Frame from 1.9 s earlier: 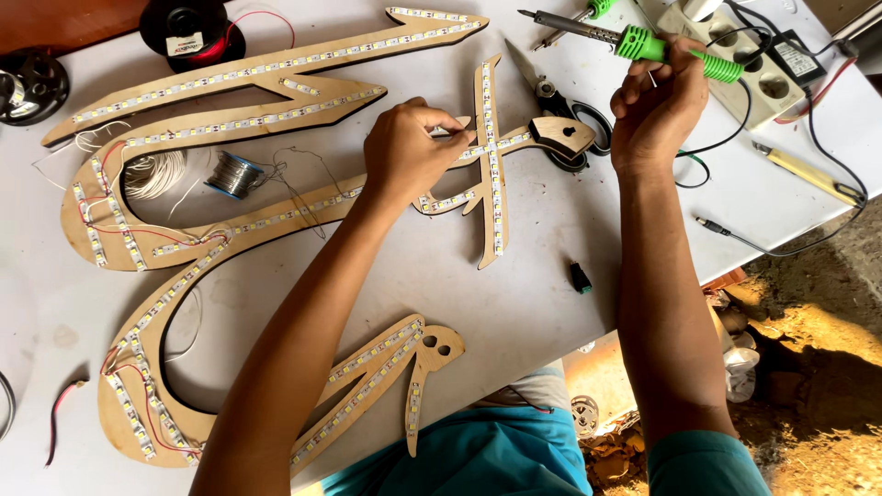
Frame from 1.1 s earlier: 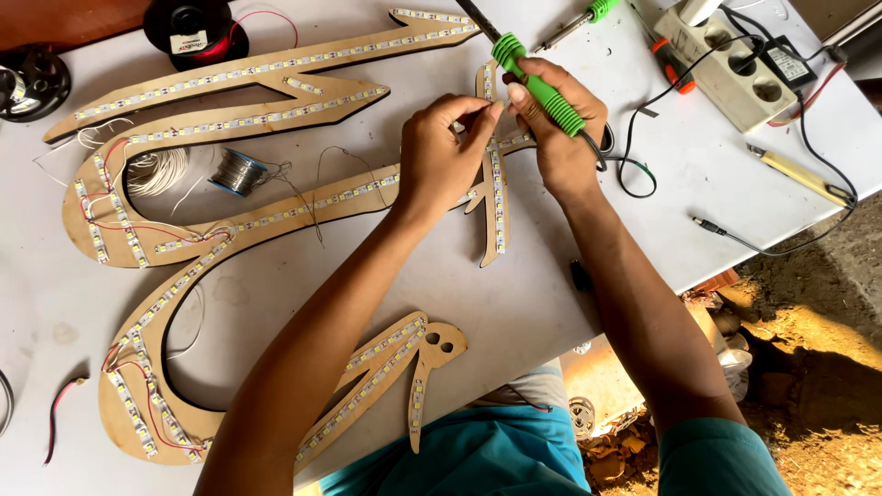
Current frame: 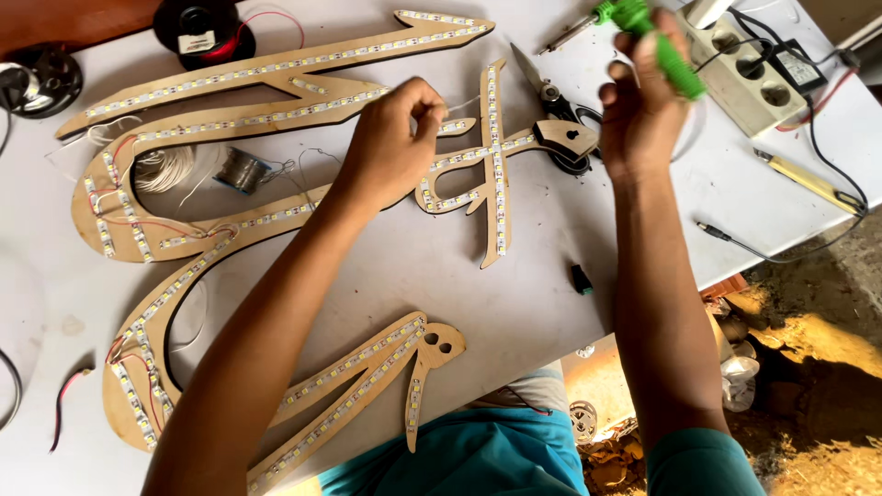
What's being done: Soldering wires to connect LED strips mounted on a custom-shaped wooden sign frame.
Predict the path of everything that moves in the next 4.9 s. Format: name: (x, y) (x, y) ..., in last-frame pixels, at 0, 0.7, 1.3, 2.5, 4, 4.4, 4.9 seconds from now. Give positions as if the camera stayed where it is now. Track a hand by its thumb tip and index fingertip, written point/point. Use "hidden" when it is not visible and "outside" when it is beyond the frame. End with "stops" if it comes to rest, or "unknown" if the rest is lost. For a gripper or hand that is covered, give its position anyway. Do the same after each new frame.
green soldering iron: (634, 17) (729, 34) (691, 34) (539, 99) (524, 129) (520, 131) (518, 133)
short white wire piece: (463, 103) hidden hidden (395, 173) (405, 173) stops
left hand: (434, 109)/(432, 120) (443, 167)/(435, 171) (394, 115)/(392, 123) (389, 178)/(392, 171) (391, 182)/(388, 179) stops
right hand: (628, 45)/(650, 15) (763, 41)/(743, 53) (724, 38)/(700, 55) (574, 64)/(564, 108) (549, 96)/(550, 124) (541, 100)/(541, 119) (540, 101)/(538, 119)

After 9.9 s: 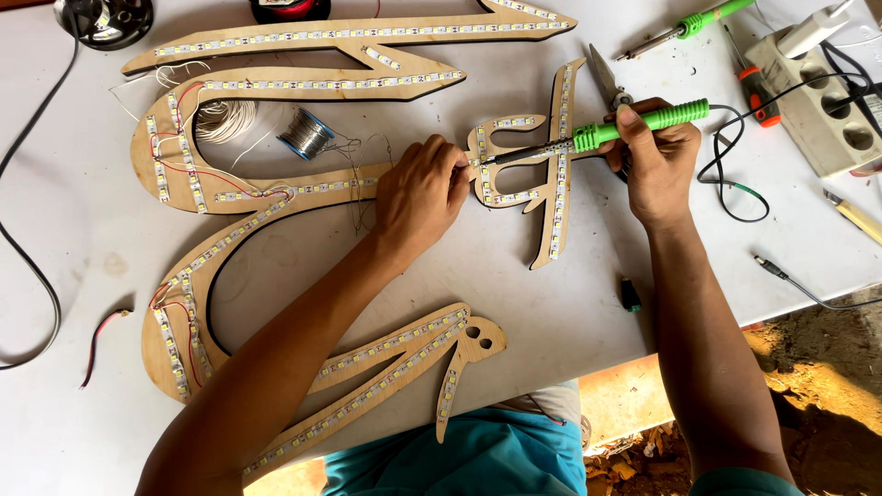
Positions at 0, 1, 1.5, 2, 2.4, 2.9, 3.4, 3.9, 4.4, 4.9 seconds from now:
green soldering iron: (587, 139) (587, 139) (588, 138) (588, 139) (588, 139) (588, 139) (587, 138) (589, 138) (598, 130) (556, 133)
left hand: (464, 172)/(459, 166) (465, 170)/(459, 166) (466, 169)/(459, 166) (466, 169)/(460, 166) (466, 170)/(460, 166) (466, 170)/(460, 165) (466, 169)/(460, 165) (468, 168)/(461, 164) (431, 164)/(430, 161) (414, 176)/(409, 174)
right hand: (619, 108)/(609, 124) (618, 109)/(609, 125) (619, 111)/(608, 125) (620, 110)/(609, 126) (619, 110)/(609, 125) (620, 110)/(609, 126) (619, 110)/(609, 126) (620, 110)/(608, 125) (634, 104)/(620, 116) (592, 102)/(582, 118)

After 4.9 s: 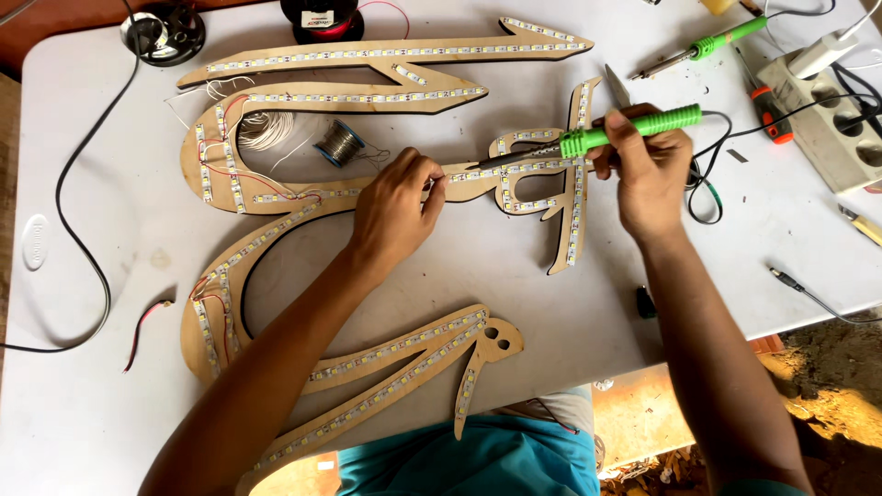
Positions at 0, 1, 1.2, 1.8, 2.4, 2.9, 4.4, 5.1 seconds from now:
green soldering iron: (575, 143) (559, 155) (559, 156) (558, 156) (558, 157) (558, 156) (564, 155) (565, 155)
right hand: (609, 115)/(599, 130) (590, 130)/(580, 141) (590, 129)/(579, 142) (588, 129)/(579, 143) (585, 131)/(578, 142) (586, 134)/(576, 143) (592, 131)/(582, 141) (595, 132)/(585, 142)

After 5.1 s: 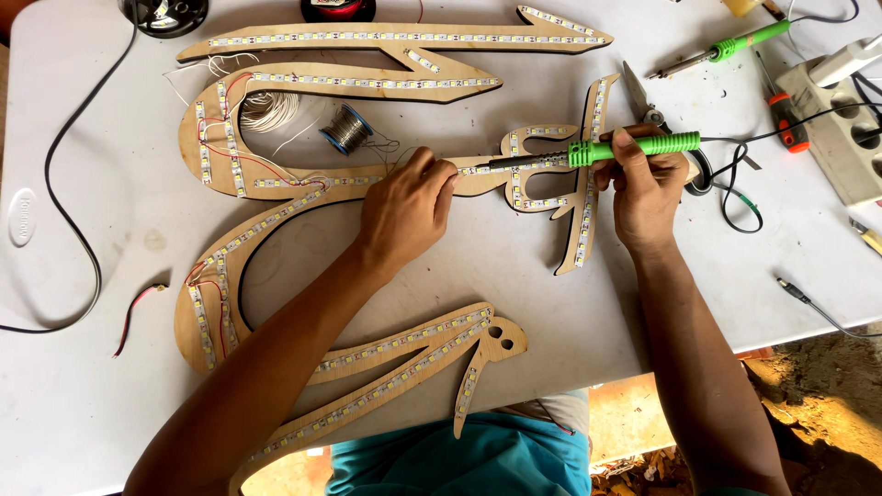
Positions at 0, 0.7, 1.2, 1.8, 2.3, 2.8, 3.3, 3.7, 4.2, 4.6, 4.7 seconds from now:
green soldering iron: (582, 154) (577, 157) (576, 157) (576, 158) (576, 158) (575, 158) (575, 158) (575, 158) (577, 158) (613, 139) (631, 133)
left hand: (451, 179)/(449, 181) (453, 185)/(451, 186) (453, 187)/(451, 186) (453, 187)/(452, 186) (454, 185)/(451, 187) (454, 185)/(451, 186) (455, 184)/(452, 184) (456, 183)/(453, 183) (457, 183)/(453, 183) (451, 167)/(450, 167) (461, 160)/(458, 160)
right hand: (615, 132)/(603, 142) (610, 135)/(599, 144) (608, 135)/(597, 144) (608, 135)/(597, 143) (608, 135)/(596, 143) (608, 135)/(595, 143) (608, 135)/(596, 143) (608, 135)/(595, 143) (608, 134)/(596, 143) (658, 121)/(642, 130) (677, 119)/(659, 130)

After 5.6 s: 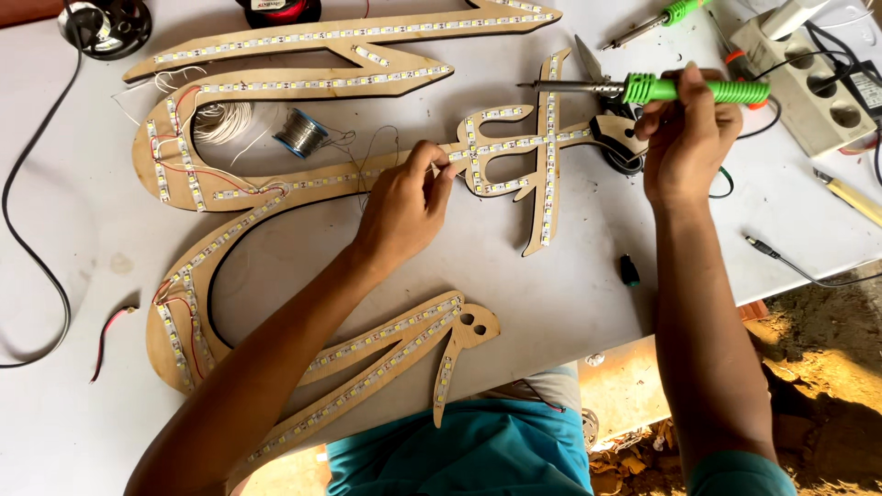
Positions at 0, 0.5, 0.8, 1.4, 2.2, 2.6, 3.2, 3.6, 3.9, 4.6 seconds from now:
green soldering iron: (639, 90) (612, 111) (611, 109) (609, 109) (612, 108) (610, 130) (596, 144) (644, 108) (645, 107) (628, 120)
short white wire piece: (456, 160) (457, 175) (451, 185) (433, 139) (451, 166) (465, 175) (469, 194) hidden hidden hidden
left hand: (450, 171)/(444, 169) (447, 186)/(446, 186) (442, 200)/(439, 200) (420, 157)/(417, 157) (444, 172)/(440, 174) (462, 195)/(459, 194) (463, 203)/(460, 201) (473, 195)/(473, 183) (483, 224)/(481, 227) (474, 225)/(474, 232)
right hand: (688, 69)/(669, 99) (657, 89)/(647, 108) (656, 89)/(647, 108) (654, 90)/(644, 107) (657, 90)/(647, 107) (652, 105)/(647, 122) (629, 117)/(631, 135) (688, 97)/(679, 113) (693, 96)/(685, 114) (671, 102)/(668, 121)

